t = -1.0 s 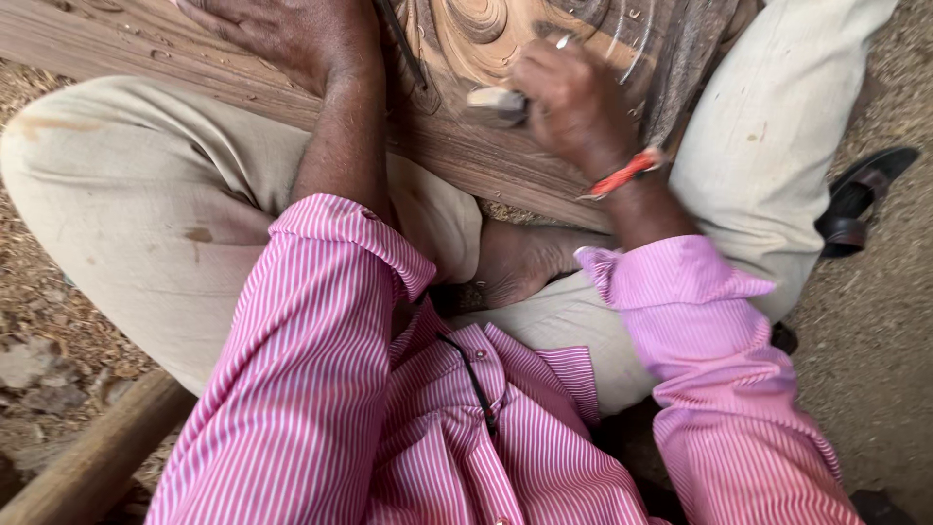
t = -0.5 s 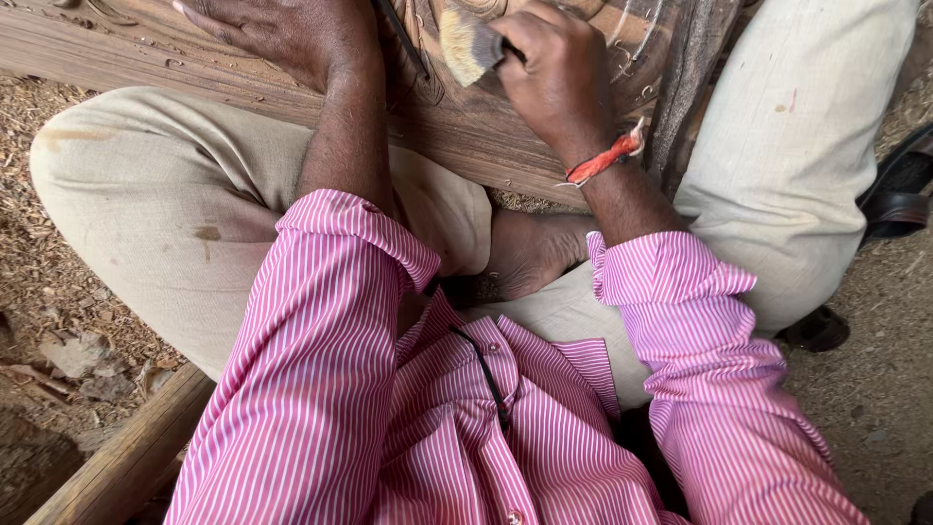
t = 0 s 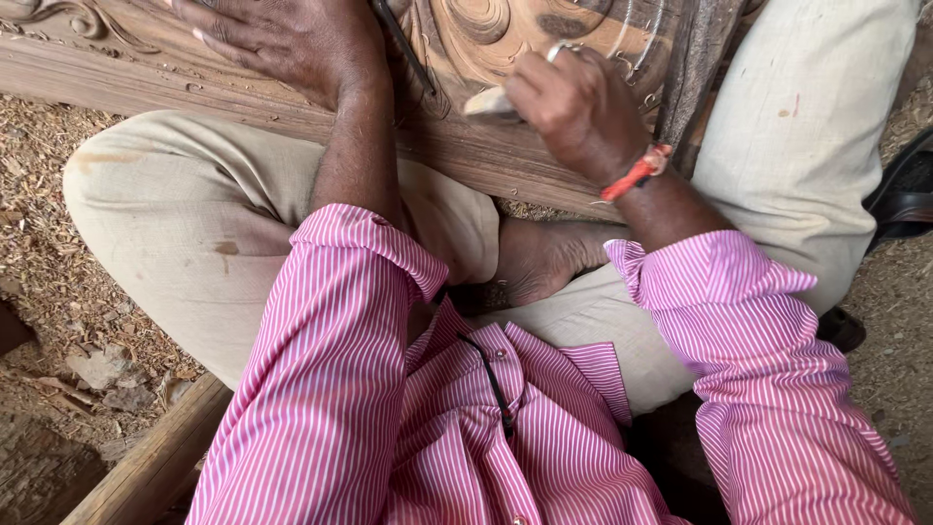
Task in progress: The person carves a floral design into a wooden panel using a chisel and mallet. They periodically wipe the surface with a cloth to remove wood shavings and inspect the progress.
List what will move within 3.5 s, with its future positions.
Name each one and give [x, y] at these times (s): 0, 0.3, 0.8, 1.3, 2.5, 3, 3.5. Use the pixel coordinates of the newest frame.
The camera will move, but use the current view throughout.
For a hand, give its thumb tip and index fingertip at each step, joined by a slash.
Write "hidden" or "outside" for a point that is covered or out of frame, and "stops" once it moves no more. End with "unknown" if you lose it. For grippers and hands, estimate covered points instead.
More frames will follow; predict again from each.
small dusting brush: [496, 104] [639, 5] [637, 132] [652, 6] hidden hidden hidden
dark wooden stick mallet: [697, 73] [697, 73] [697, 73] [707, 78] [787, 122] [755, 111] [805, 94]
thin metal chisel: [404, 47] [404, 47] [404, 47] [417, 27] hidden hidden hidden
left hand: outside outside outside [431, 78]/[418, 80] [563, 31]/[548, 39] unknown
right hand: [521, 82]/[529, 82] outside/[673, 1] [650, 150]/[658, 121] [640, 155]/[724, 100] [717, 111]/[761, 78] [690, 101]/[743, 69] [732, 82]/[768, 67]

